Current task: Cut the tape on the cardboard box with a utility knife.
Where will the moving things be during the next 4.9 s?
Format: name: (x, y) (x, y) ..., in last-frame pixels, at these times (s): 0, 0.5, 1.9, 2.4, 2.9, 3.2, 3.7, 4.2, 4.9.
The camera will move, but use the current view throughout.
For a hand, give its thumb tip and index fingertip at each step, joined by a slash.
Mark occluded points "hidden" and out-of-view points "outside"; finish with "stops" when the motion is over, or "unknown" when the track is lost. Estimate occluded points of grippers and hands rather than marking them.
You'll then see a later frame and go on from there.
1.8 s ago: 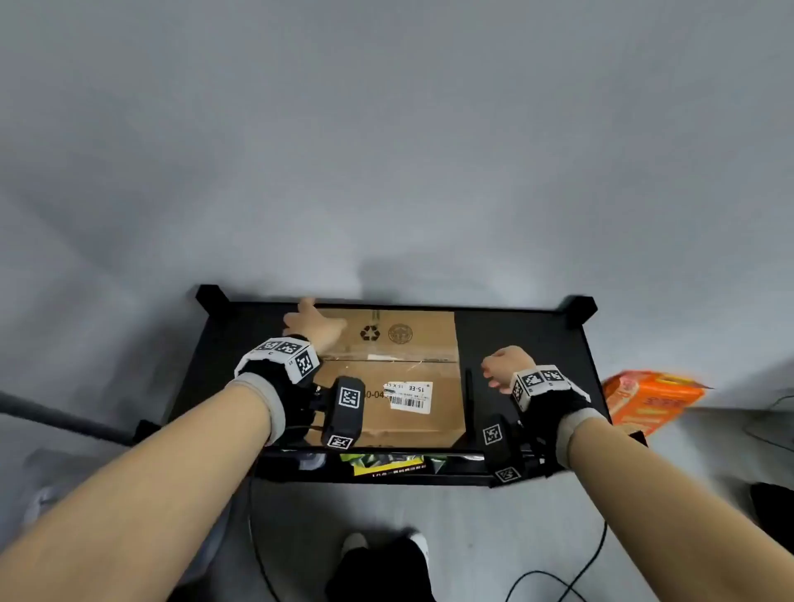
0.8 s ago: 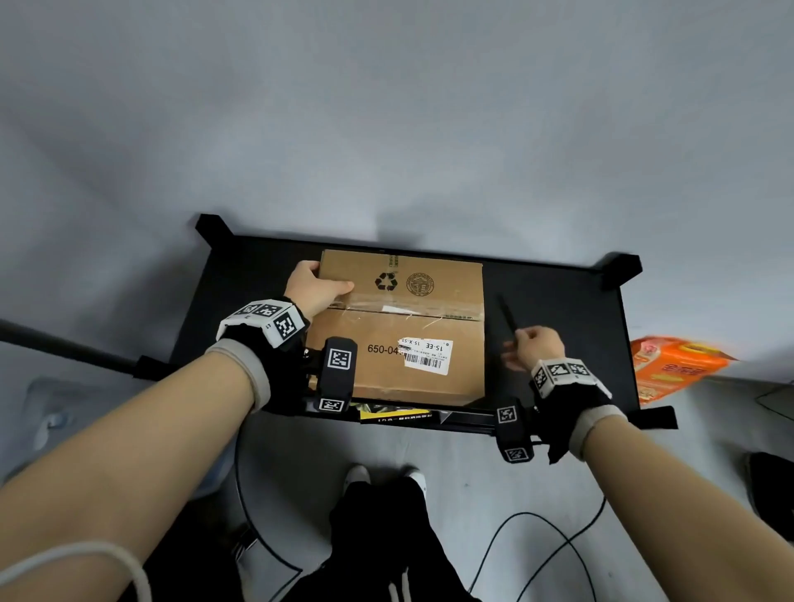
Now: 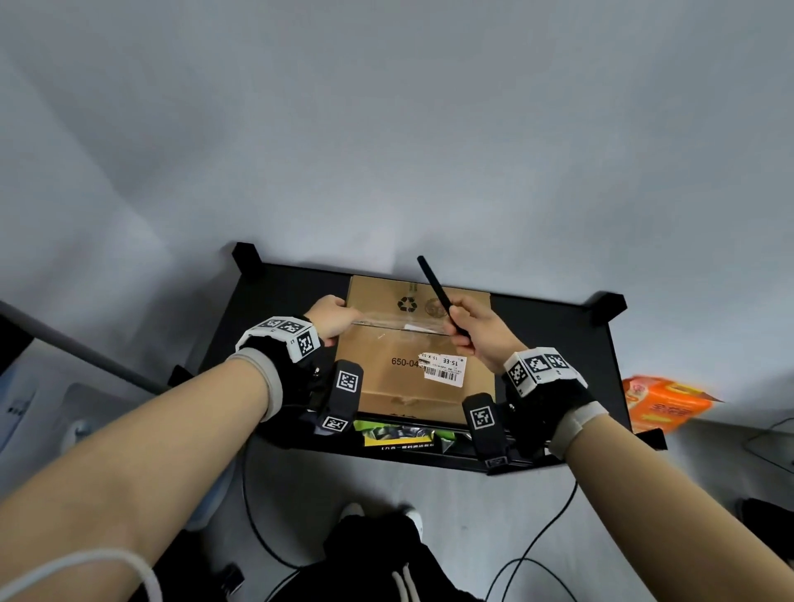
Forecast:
black utility knife: (439, 290) (414, 303) (385, 318) (381, 318) (385, 319) (414, 321) (414, 319) (465, 326) (542, 340)
left hand: (363, 315)/(355, 314) (370, 348)/(356, 336) (362, 357)/(351, 349) (363, 358)/(347, 346) (362, 356)/(350, 347) (362, 357)/(350, 349) (368, 357)/(353, 348) (368, 357)/(349, 345) (372, 358)/(339, 330)
right hand: (451, 308)/(438, 310) (433, 310)/(433, 334) (401, 316)/(393, 318) (396, 316)/(388, 316) (400, 317)/(390, 318) (431, 317)/(421, 321) (431, 316)/(418, 318) (480, 325)/(466, 326) (558, 342)/(548, 338)

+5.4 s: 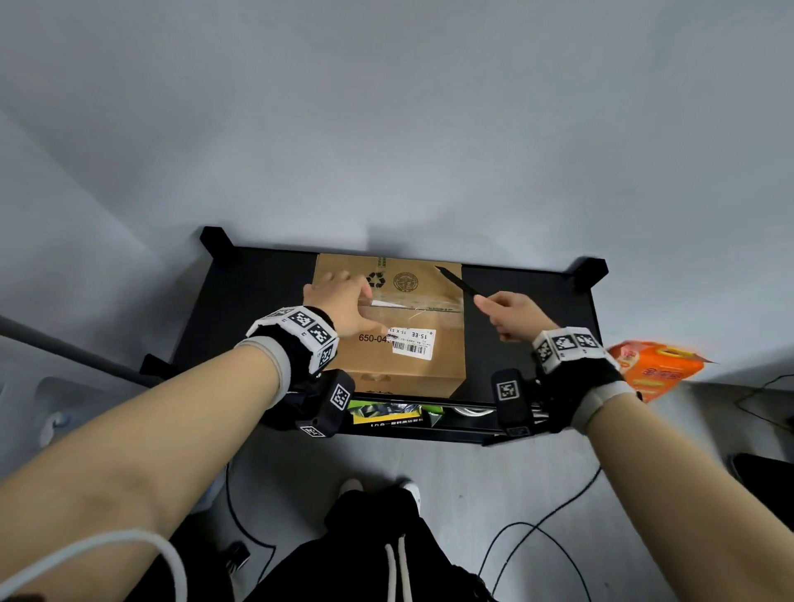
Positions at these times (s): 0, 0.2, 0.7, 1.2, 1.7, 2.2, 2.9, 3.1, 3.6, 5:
black utility knife: (464, 287) (455, 278) (457, 277) (485, 285) (492, 312) (491, 317) (489, 275) (424, 271) (292, 269) (274, 309)
left hand: (390, 330)/(369, 302) (390, 339)/(368, 305) (395, 358)/(377, 331) (388, 336)/(381, 306) (396, 378)/(426, 286) (397, 376)/(415, 283) (417, 306)/(407, 280) (412, 273)/(413, 300) (296, 287)/(304, 300) (258, 306)/(273, 306)
right hand: (475, 296)/(481, 313) (447, 290)/(460, 304) (439, 293)/(462, 305) (497, 291)/(492, 314) (504, 315)/(514, 339) (502, 315)/(513, 339) (509, 296)/(497, 310) (424, 292)/(419, 298) (344, 292)/(347, 309) (397, 290)/(435, 272)

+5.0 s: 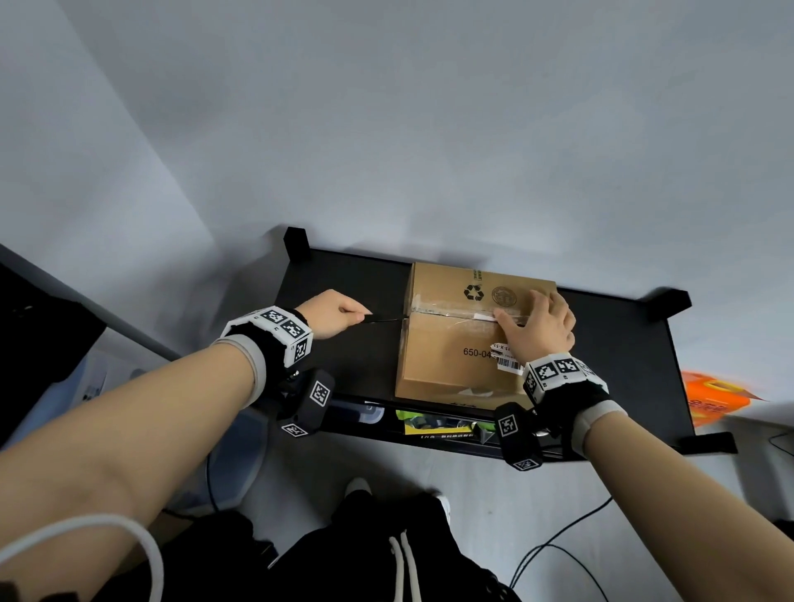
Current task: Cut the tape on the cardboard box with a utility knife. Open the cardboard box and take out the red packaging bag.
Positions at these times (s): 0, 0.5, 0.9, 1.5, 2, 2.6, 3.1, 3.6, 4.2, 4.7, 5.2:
black utility knife: (373, 319) (361, 278) (469, 249) (657, 253) (620, 327) (569, 377) hidden hidden hidden hidden hidden
brown cardboard box: (478, 335) (479, 338) (481, 349) (504, 345) (509, 343) (514, 343) (520, 344) (496, 359) (490, 350) (486, 341) (481, 343)
left hand: (360, 315)/(371, 315) (343, 287)/(361, 292) (461, 265)/(462, 257) (527, 339)/(510, 329) (522, 332)/(504, 331) (520, 340)/(504, 340) (514, 371)/(511, 367) (444, 451)/(457, 415) (462, 422)/(463, 354) (383, 334)/(369, 300) (437, 341)/(401, 300)
right hand: (498, 310)/(534, 293) (507, 296)/(535, 282) (484, 260)/(480, 278) (654, 269)/(637, 278) (622, 339)/(613, 341) (568, 384)/(565, 389) (551, 391)/(550, 399) (555, 370)/(551, 379) (508, 359)/(538, 311) (619, 348)/(636, 312) (552, 360)/(572, 348)

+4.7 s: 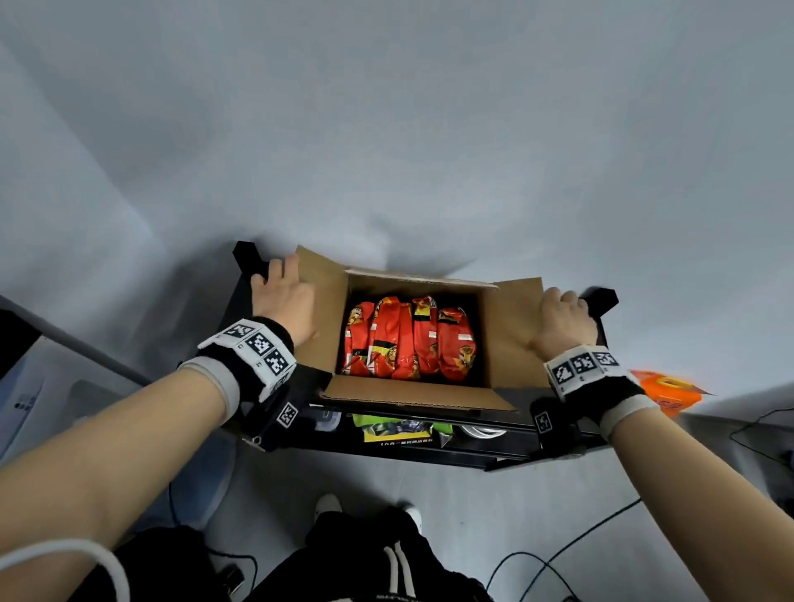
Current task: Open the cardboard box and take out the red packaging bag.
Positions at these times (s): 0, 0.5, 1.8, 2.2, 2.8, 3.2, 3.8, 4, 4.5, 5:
red instant noodle packet: (406, 340) (406, 340) (377, 185) (359, 205) (302, 167) (301, 253) (316, 258) (315, 268) (315, 268) hidden
red instant noodle packet: (386, 336) (386, 336) (386, 336) (386, 336) (386, 336) (378, 355) (379, 345) (379, 338) (385, 219) (355, 201)
left hand: (315, 335)/(303, 304) (366, 339)/(338, 304) (344, 125)/(365, 168) (348, 183)/(348, 175) (287, 168)/(289, 140) (287, 244)/(295, 227) (299, 240)/(297, 228) (285, 224)/(288, 216) (321, 163)/(330, 199) (351, 127)/(363, 189)
right hand: (536, 339)/(551, 306) (477, 354)/(502, 344) (406, 225)/(390, 179) (395, 204)/(391, 198) (365, 233)/(368, 247) (350, 328)/(372, 340) (365, 323)/(368, 321) (365, 316)/(369, 316) (403, 178)/(415, 219) (358, 183)/(362, 188)

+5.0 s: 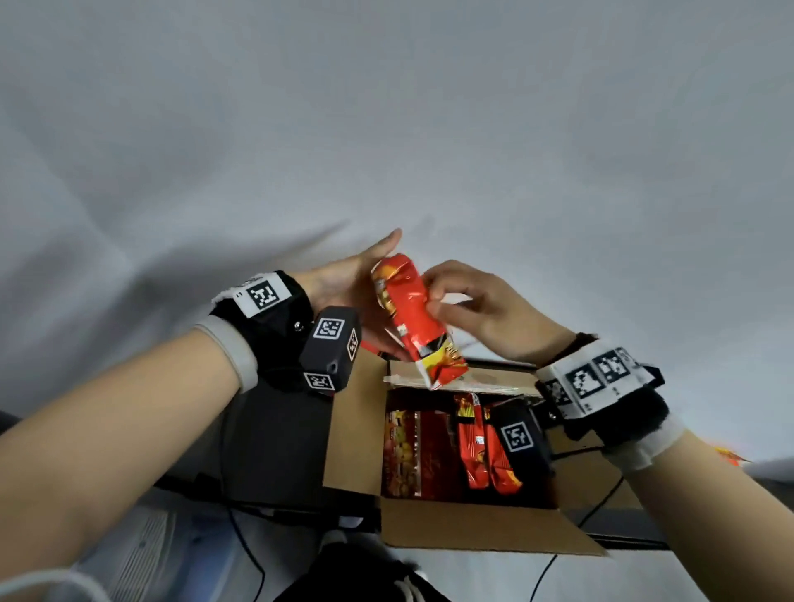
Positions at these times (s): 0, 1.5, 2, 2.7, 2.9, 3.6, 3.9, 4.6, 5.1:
red instant noodle packet: hidden (344, 355) (335, 337) (320, 319) stops
red instant noodle packet: (417, 320) (431, 339) (416, 345) (399, 337) stops
red instant noodle packet: (471, 442) (471, 442) (471, 442) (471, 442) (471, 442) (471, 442) (471, 442) (471, 442) (503, 444)
left hand: (413, 242)/(421, 301) (331, 348)/(318, 348) (319, 324)/(317, 320) (299, 315)/(295, 306) (296, 317)/(293, 308) (275, 304)/(270, 288) (328, 258)/(335, 259) (465, 442)/(446, 419) (496, 434)/(490, 444)
right hand: (426, 308)/(432, 315) (448, 345)/(446, 322) (436, 348)/(431, 334) (420, 340)/(425, 335) (424, 334)/(425, 333) (445, 334)/(451, 332) (463, 294)/(454, 298) (515, 447)/(517, 462) (491, 459)/(504, 448)

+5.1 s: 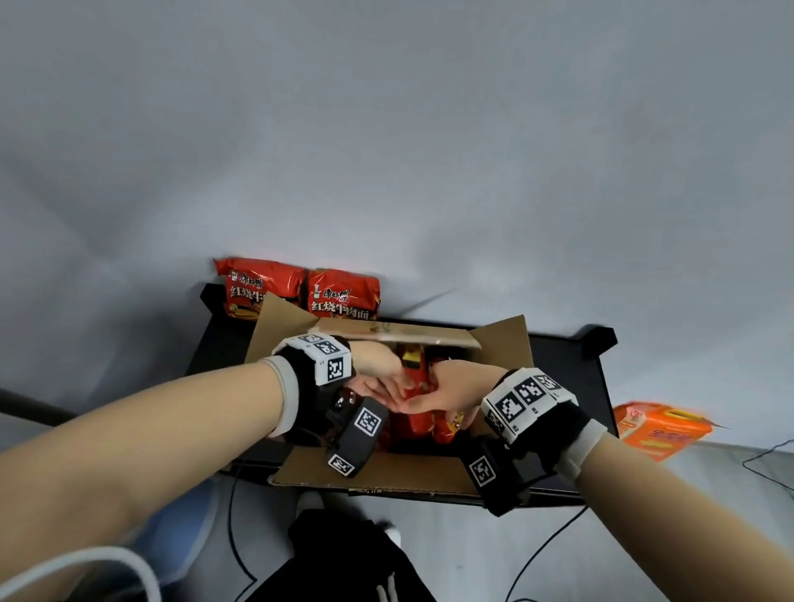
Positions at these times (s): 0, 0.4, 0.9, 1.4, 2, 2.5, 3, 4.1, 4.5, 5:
brown cardboard box: (397, 403) (397, 403) (397, 403) (397, 403) (397, 403) (397, 403) (395, 396) (336, 424) (359, 394) (353, 381)
red instant noodle packet: (417, 397) (432, 321) (423, 213) (423, 304) (411, 309) (403, 283) stops
red instant noodle packet: (448, 422) (448, 422) (448, 422) (448, 422) (448, 422) (448, 422) (407, 419) (429, 288) (424, 289) (451, 226)
left hand: (410, 387)/(409, 399) (401, 224)/(409, 231) (392, 244)/(398, 226) (346, 352)/(348, 377) (352, 384)/(355, 387) (346, 362)/(351, 366) (341, 334)/(357, 296) (269, 369)/(288, 335) (247, 321)/(261, 322) (428, 200)/(437, 210)
right hand: (393, 409)/(421, 402) (454, 332)/(435, 307) (436, 232)/(444, 215) (437, 306)/(435, 288) (440, 314)/(441, 302) (387, 389)/(371, 392) (393, 392)/(393, 384) (457, 295)/(446, 253) (454, 282)/(444, 246) (505, 204)/(487, 196)

